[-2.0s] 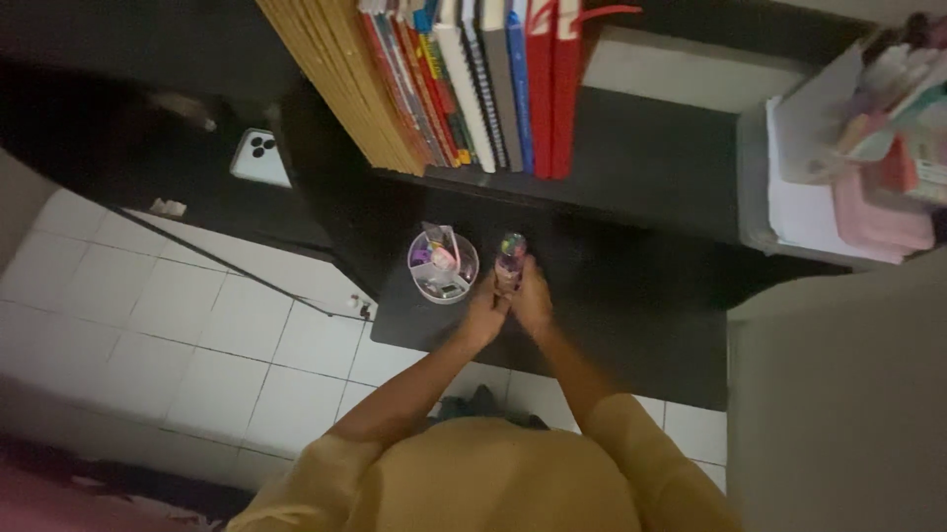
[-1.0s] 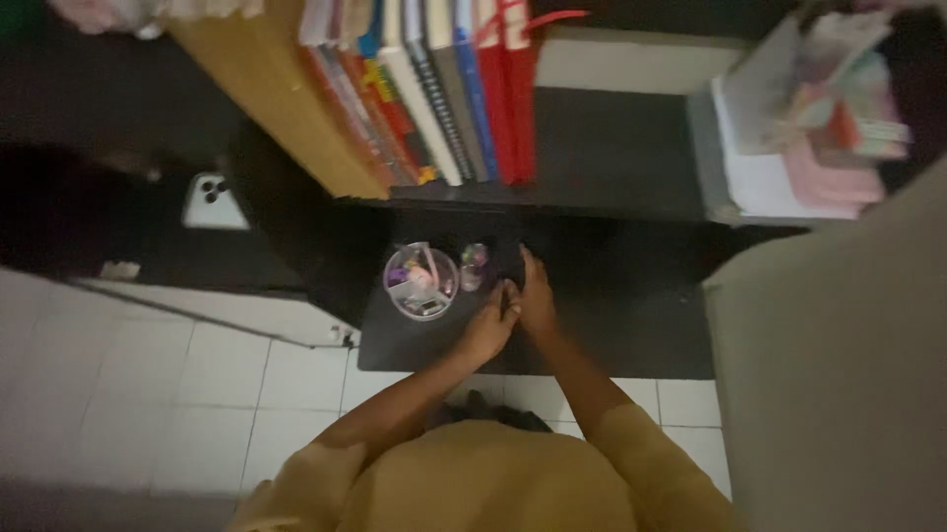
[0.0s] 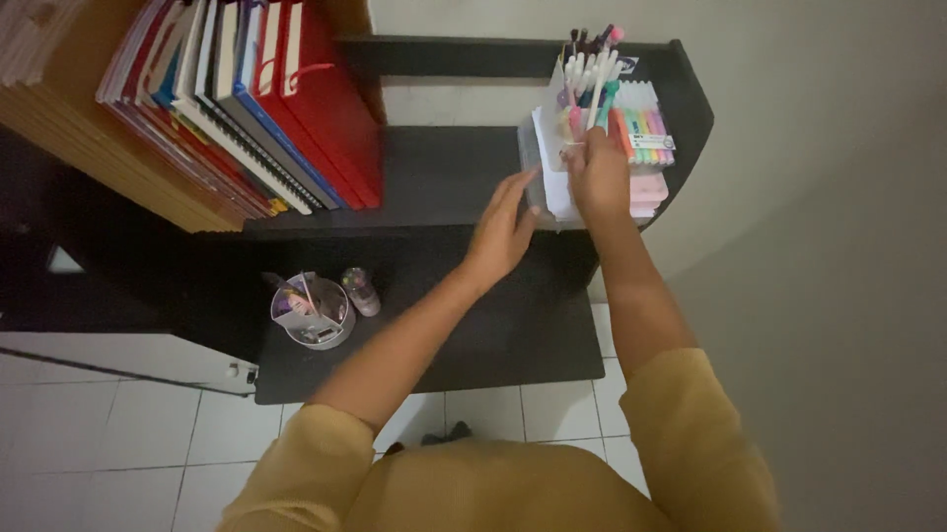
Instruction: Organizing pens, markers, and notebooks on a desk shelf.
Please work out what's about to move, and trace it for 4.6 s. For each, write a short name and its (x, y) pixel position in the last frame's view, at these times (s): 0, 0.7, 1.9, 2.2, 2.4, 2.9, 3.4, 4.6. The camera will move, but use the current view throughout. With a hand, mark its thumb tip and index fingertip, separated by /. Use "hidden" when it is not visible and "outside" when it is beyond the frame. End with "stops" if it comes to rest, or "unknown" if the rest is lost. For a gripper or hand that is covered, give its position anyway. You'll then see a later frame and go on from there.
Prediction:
clear rectangular pen holder: (583, 111) (503, 205) (402, 320) (393, 311) (393, 296) stops
marker pack with pink case: (644, 143) (644, 143) (644, 143) (644, 143) (644, 143) (644, 143) (640, 124) (609, 242)
left hand: (534, 210)/(535, 167) (454, 207)/(444, 173) (375, 316)/(381, 322) (371, 306)/(374, 300) (411, 290)/(407, 267) (575, 201)/(572, 167) (600, 142)/(586, 139) (576, 288)/(560, 224)
right hand: (573, 150)/(582, 147) (507, 250)/(512, 240) (405, 345)/(415, 332) (416, 328)/(416, 318) (443, 288)/(440, 275) (621, 165)/(653, 125) (642, 174)/(672, 138) (599, 272)/(623, 238)

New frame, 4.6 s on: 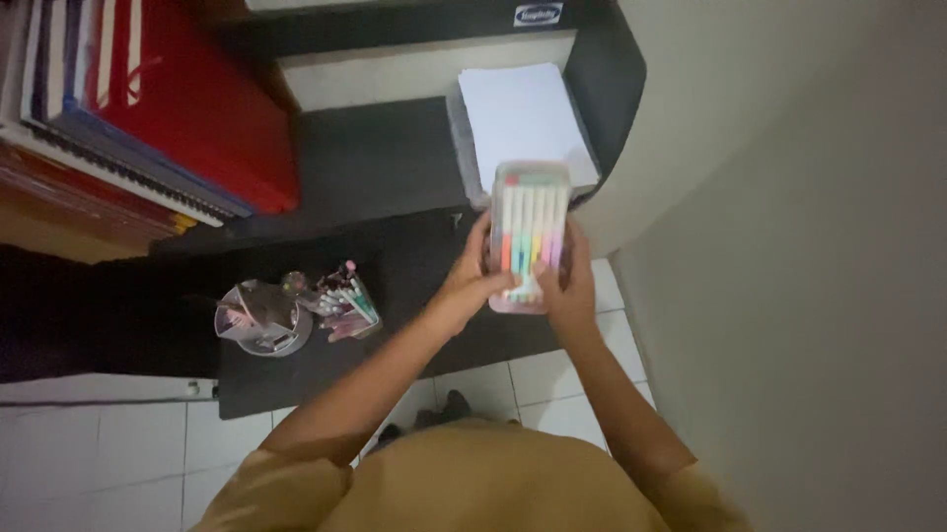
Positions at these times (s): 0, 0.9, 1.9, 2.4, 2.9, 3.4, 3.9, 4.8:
marker pack with pink case: (528, 236) (497, 288) (485, 312) (485, 312) (485, 312) (476, 284) (510, 263) (507, 267)
white paper stack on clear box: (521, 126) (521, 126) (523, 127) (505, 173) (439, 296) (419, 310) (448, 298) (459, 299)
left hand: (515, 279)/(493, 210) (497, 301)/(488, 291) (471, 197)/(466, 189) (461, 199)/(451, 180) (396, 308)/(393, 281) (390, 321)/(382, 314) (423, 303)/(419, 292) (430, 306)/(424, 311)
right hand: (537, 259)/(561, 216) (505, 317)/(518, 291) (592, 169)/(565, 173) (562, 235)/(553, 219) (507, 299)/(524, 266) (477, 326)/(473, 286) (521, 314)/(512, 278) (505, 311)/(535, 264)

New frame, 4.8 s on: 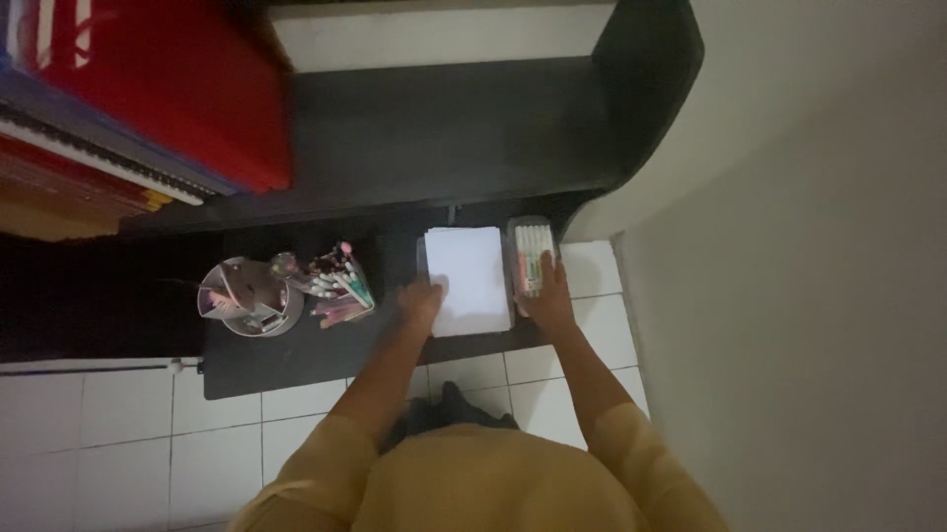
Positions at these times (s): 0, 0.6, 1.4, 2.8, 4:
marker pack with pink case: (533, 262) (534, 262) (541, 272) (534, 269) (476, 272)
left hand: (435, 286)/(429, 291) (531, 289)/(522, 274) (531, 290)/(528, 281) (506, 249)/(505, 245) (453, 303)/(451, 287)
right hand: (514, 296)/(547, 249) (542, 285)/(545, 279) (554, 290)/(554, 283) (552, 290)/(552, 270) (491, 285)/(487, 284)

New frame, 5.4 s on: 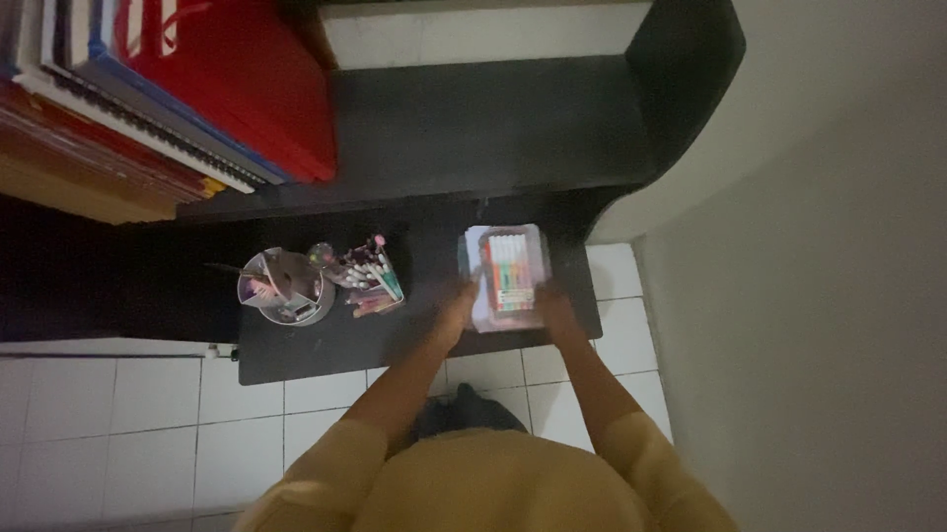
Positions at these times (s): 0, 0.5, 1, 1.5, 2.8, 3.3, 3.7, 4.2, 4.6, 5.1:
marker pack with pink case: (511, 275) (539, 265) (519, 265) stops
white paper stack on clear box: (493, 278) (518, 270) (506, 268) stops
bunch of pink pens: hidden hidden hidden hidden hidden (425, 264) (422, 283) (402, 280) (417, 301) (417, 301)
left hand: (474, 278)/(480, 286) (495, 280)/(487, 256) (327, 307)/(317, 283) (353, 310)/(338, 291) (353, 301)/(351, 294) (354, 303)/(355, 285) (360, 311)/(367, 301) (353, 305)/(359, 283) (356, 308)/(363, 285) (397, 359)/(427, 345)
right hand: (538, 295)/(541, 293) (530, 266)/(548, 240) (413, 296)/(409, 278) (397, 299)/(395, 284) (367, 305)/(374, 299) (433, 275)/(447, 276) (420, 276)/(429, 268) (407, 288)/(410, 268) (379, 291)/(389, 276) (388, 283)/(401, 275)

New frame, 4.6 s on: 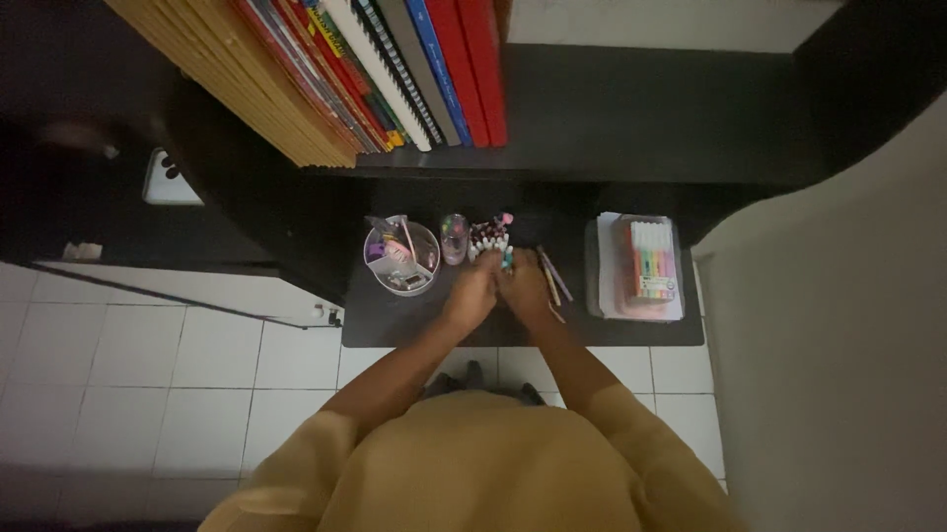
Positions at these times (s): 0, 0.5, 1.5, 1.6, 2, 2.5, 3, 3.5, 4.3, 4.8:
clear rectangular pen holder: (491, 254) (498, 259) (498, 259) (498, 259) (498, 255) (493, 257) (490, 267) (490, 272) (491, 271) (501, 271)
bunch of teal pens: (507, 260) (521, 253) (570, 244) (565, 247) (559, 258) (567, 265) stops
left hand: (488, 276)/(501, 254) (501, 336)/(532, 327) (521, 323)/(542, 305) (518, 323)/(537, 299) (516, 310)/(523, 293) (480, 314)/(494, 281) (472, 309)/(485, 289) (476, 271)/(485, 247) (473, 275)/(485, 249) (503, 275)/(498, 237)
right hand: (499, 265)/(510, 253) (510, 259)/(522, 254) (568, 243)/(587, 238) (563, 245)/(580, 241) (551, 248)/(562, 250) (501, 261)/(515, 233) (487, 268)/(504, 241) (488, 267)/(496, 245) (497, 257)/(497, 247) (503, 245)/(504, 235)

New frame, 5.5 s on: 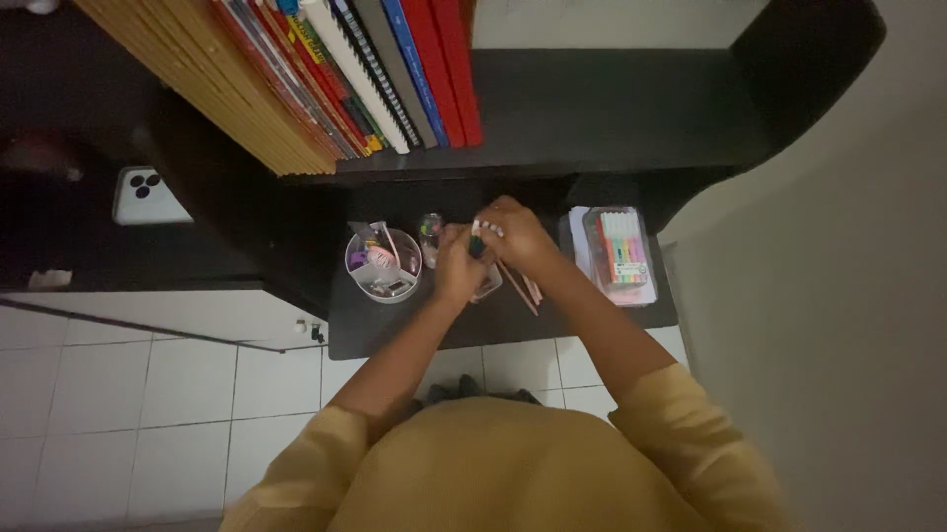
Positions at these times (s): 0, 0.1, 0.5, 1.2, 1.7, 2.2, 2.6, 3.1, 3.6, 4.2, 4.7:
clear rectangular pen holder: (485, 278) (487, 275) (476, 268) (476, 268) (476, 268) (476, 268) (476, 268) (474, 267) (469, 271) (473, 266) (472, 263)
bunch of white-capped colored pens: (481, 236) (481, 231) (480, 221) (515, 259) (513, 261) (516, 262) (515, 264) (525, 265) stops
pink-topped and dark pens: (481, 226) (481, 226) (481, 226) (481, 226) (481, 226) (481, 226) (481, 226) (481, 226) (471, 236) (484, 222) (536, 210)
left hand: (494, 247)/(480, 228) (492, 243)/(482, 224) (492, 230)/(484, 208) (523, 267)/(515, 270) (515, 269)/(495, 274) (533, 279)/(503, 263) (526, 284)/(511, 269) (462, 286)/(463, 273) (453, 281)/(450, 245) (455, 285)/(458, 261) (466, 293)/(473, 275)
right hand: (483, 231)/(479, 221) (482, 229)/(477, 220) (478, 218)/(474, 208) (549, 256)/(548, 242) (536, 281)/(534, 273) (524, 281)/(526, 286) (524, 277)/(522, 269) (463, 262)/(486, 219) (466, 250)/(477, 234) (487, 223)/(483, 219) (552, 207)/(545, 201)

